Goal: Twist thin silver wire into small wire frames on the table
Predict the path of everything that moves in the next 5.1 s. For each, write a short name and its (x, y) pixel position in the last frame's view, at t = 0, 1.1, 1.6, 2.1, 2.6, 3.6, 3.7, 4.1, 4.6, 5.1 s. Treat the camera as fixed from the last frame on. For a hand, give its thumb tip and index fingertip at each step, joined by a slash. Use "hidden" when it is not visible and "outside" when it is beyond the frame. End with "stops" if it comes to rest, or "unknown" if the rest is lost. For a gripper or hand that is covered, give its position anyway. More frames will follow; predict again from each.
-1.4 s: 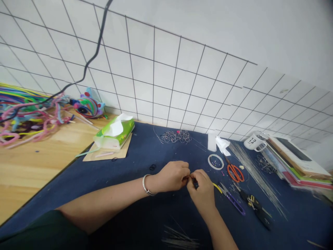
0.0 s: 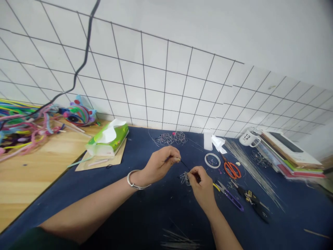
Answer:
silver wire frame: (185, 178) (186, 186) (189, 179) (188, 177) (187, 177) (191, 161) (190, 164) (194, 165) (186, 168) (190, 161)
left hand: (178, 159)/(178, 161) (188, 177)/(190, 178) (188, 175)/(189, 178) (185, 174)/(186, 176) (185, 172)/(186, 175) (178, 171)/(184, 167) (177, 170)/(183, 166) (181, 172)/(184, 171) (181, 169)/(182, 171) (182, 170)/(186, 171)
right hand: (191, 174)/(191, 176) (194, 173)/(193, 174) (196, 170)/(192, 171) (192, 173)/(190, 172) (190, 173)/(189, 173) (184, 178)/(181, 176) (184, 177)/(181, 176) (184, 178)/(180, 176) (187, 181)/(182, 177) (190, 175)/(187, 171)

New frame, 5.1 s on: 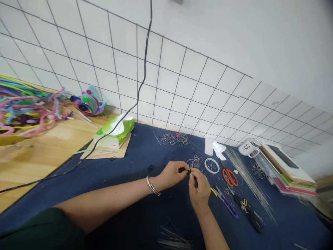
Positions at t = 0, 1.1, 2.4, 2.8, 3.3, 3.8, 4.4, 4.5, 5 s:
silver wire frame: (194, 164) (193, 171) (192, 177) (191, 177) (190, 171) (191, 182) (193, 178) (192, 175) (192, 167)
left hand: (186, 171)/(189, 173) (191, 178)/(190, 180) (191, 180)/(192, 182) (190, 181)/(190, 182) (187, 175)/(188, 176) (192, 178)/(189, 179) (193, 175)/(190, 177) stops
right hand: (193, 177)/(191, 173) (193, 179)/(195, 181) (193, 182)/(198, 182) (193, 181)/(197, 181) (194, 177)/(192, 179) (196, 177)/(193, 180) (197, 180)/(194, 175) stops

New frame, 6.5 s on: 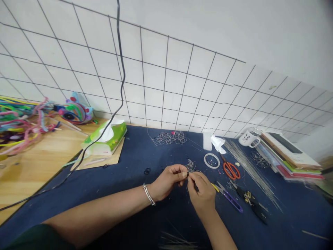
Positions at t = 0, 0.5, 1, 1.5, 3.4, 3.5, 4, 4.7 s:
silver wire frame: (191, 168) (187, 166) (184, 166) (186, 178) (168, 179) (161, 183) (147, 170) (195, 174)
left hand: (187, 174)/(187, 176) (188, 175)/(187, 179) (186, 174)/(187, 178) (183, 177)/(187, 174) (165, 167)/(163, 166) (158, 169)/(157, 168) (134, 163)/(137, 157) (191, 169)/(192, 167)
right hand: (192, 179)/(187, 175) (191, 179)/(188, 176) (192, 178)/(187, 177) (192, 177)/(187, 177) (188, 195)/(178, 187) (175, 181)/(169, 174) (153, 163)/(154, 159) (197, 170)/(196, 168)

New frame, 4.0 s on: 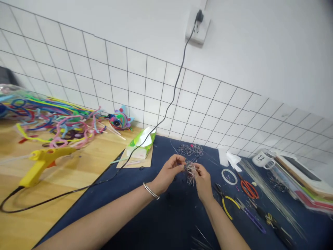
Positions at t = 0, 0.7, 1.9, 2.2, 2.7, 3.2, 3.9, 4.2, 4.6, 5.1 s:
silver wire frame: (190, 173) (224, 184) (223, 188) (221, 181) (220, 176) (221, 180) (222, 183) (220, 177) (222, 178) (224, 184)
left hand: (184, 166)/(186, 162) (222, 179)/(222, 177) (224, 185)/(219, 180) (216, 176)/(212, 171) (213, 169)/(211, 167) (219, 168)/(215, 166) (221, 175)/(218, 170) (216, 168)/(212, 165) (220, 169)/(216, 166) (224, 173)/(220, 170)
right hand: (194, 168)/(192, 165) (225, 180)/(224, 179) (222, 187)/(224, 186) (229, 186)/(229, 185) (233, 186)/(234, 187) (229, 186)/(226, 180) (230, 183)/(228, 186) (234, 181)/(231, 183) (230, 182)/(230, 182) (229, 187)/(227, 177)

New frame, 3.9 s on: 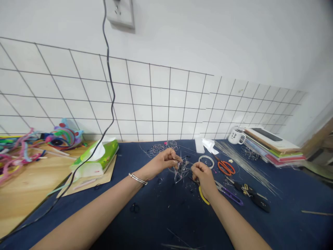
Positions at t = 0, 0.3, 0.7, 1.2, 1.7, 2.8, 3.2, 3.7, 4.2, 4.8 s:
silver wire frame: (183, 170) (181, 165) (181, 165) (182, 170) (178, 167) (178, 170) (177, 171) (172, 163) (179, 169) (182, 166)
left hand: (178, 163)/(175, 158) (173, 157)/(170, 155) (175, 156)/(172, 155) (178, 159)/(175, 158) (174, 154)/(171, 154) (175, 155)/(172, 154) (176, 156)/(174, 156) (169, 148)/(167, 148) (175, 155)/(173, 155) (173, 155)/(172, 154)
right hand: (193, 168)/(193, 171) (197, 164)/(195, 167) (193, 167)/(194, 167) (189, 172)/(188, 162) (190, 172)/(188, 169) (182, 179)/(180, 170) (180, 184)/(180, 180) (186, 176)/(182, 174) (184, 176)/(181, 171) (193, 170)/(192, 170)

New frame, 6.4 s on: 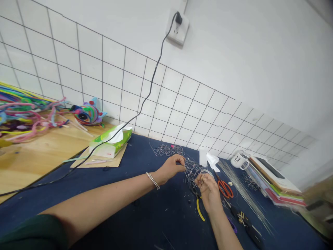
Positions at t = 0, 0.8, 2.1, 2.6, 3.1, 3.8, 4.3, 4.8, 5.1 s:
silver wire frame: (193, 175) (194, 178) (182, 173) (188, 170) (190, 175) (192, 175) (191, 172) (196, 179) (195, 181)
left hand: (185, 169)/(184, 166) (184, 173)/(190, 169) (180, 163)/(183, 163) (184, 161)/(183, 157) (186, 166)/(184, 161) (187, 166)/(186, 165) (186, 161)/(188, 162) (190, 169)/(193, 170) (192, 172)/(193, 171)
right hand: (205, 177)/(205, 179) (205, 178)/(204, 181) (197, 182)/(196, 180) (198, 187)/(197, 185) (202, 189)/(202, 184) (203, 184)/(203, 185) (200, 186)/(203, 178) (198, 190)/(198, 181) (199, 189)/(199, 187)

